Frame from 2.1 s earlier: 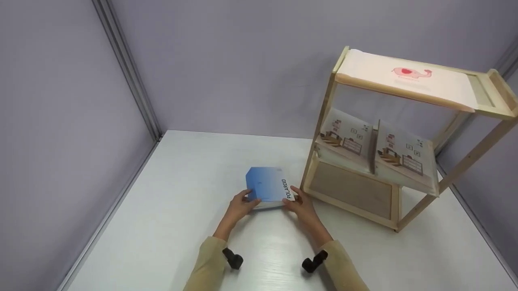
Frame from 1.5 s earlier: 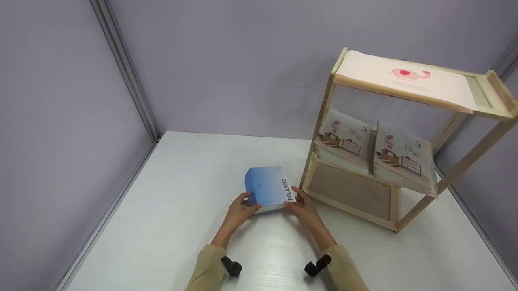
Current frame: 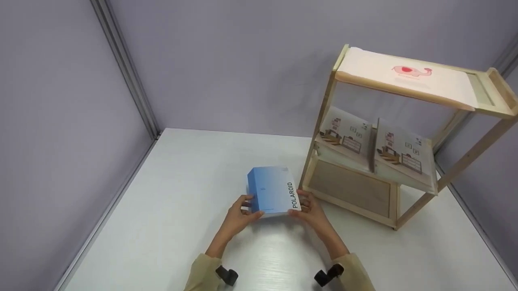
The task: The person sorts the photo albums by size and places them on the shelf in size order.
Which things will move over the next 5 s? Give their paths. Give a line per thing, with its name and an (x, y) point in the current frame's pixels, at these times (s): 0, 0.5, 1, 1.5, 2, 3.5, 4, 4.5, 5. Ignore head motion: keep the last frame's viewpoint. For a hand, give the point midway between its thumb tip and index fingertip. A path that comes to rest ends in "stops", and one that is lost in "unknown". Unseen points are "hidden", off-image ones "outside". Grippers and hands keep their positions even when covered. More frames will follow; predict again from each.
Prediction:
blue Polaroid photo album: (274, 191) (275, 194) (277, 197) (281, 201) (282, 202) (296, 205) (302, 207) (305, 207) (310, 208)
left hand: (259, 203) (260, 205) (263, 208) (265, 212) (266, 214) (280, 215) (285, 216) (288, 217) (293, 217)
right hand: (293, 199) (294, 203) (297, 207) (300, 211) (302, 213) (316, 218) (321, 219) (324, 220) (328, 221)

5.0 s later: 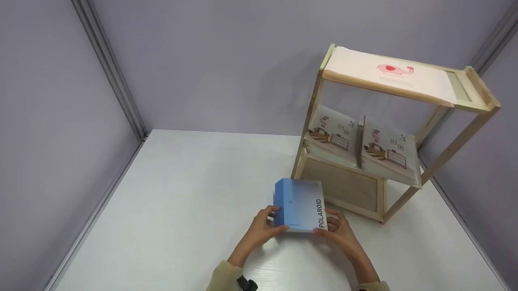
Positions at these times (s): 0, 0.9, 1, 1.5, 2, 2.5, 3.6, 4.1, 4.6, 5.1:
blue Polaroid photo album: (300, 205) (309, 207) (311, 207) (315, 207) (318, 208) (317, 207) (315, 203) stops
left hand: (284, 215) (293, 217) (294, 216) (299, 216) (301, 215) (300, 212) (300, 207) stops
right hand: (319, 218) (328, 220) (329, 220) (333, 220) (336, 221) (334, 219) (331, 220) (330, 218) stops

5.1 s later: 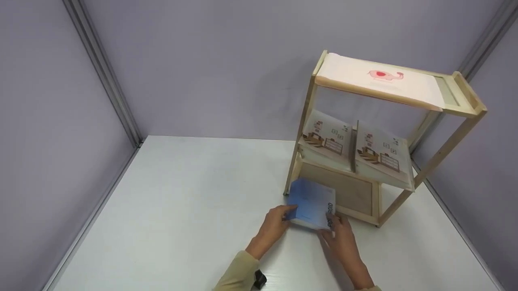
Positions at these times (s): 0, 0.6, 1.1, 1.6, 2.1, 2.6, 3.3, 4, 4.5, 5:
blue Polaroid photo album: (312, 205) (312, 203) (311, 201) (312, 200) (311, 198) (311, 196) (312, 194) (312, 192) stops
left hand: (293, 212) (292, 210) (293, 207) (292, 205) (292, 203) (293, 200) (295, 198) stops
right hand: (324, 219) (323, 219) (322, 217) (322, 216) (321, 214) (321, 212) (321, 210) (321, 208) stops

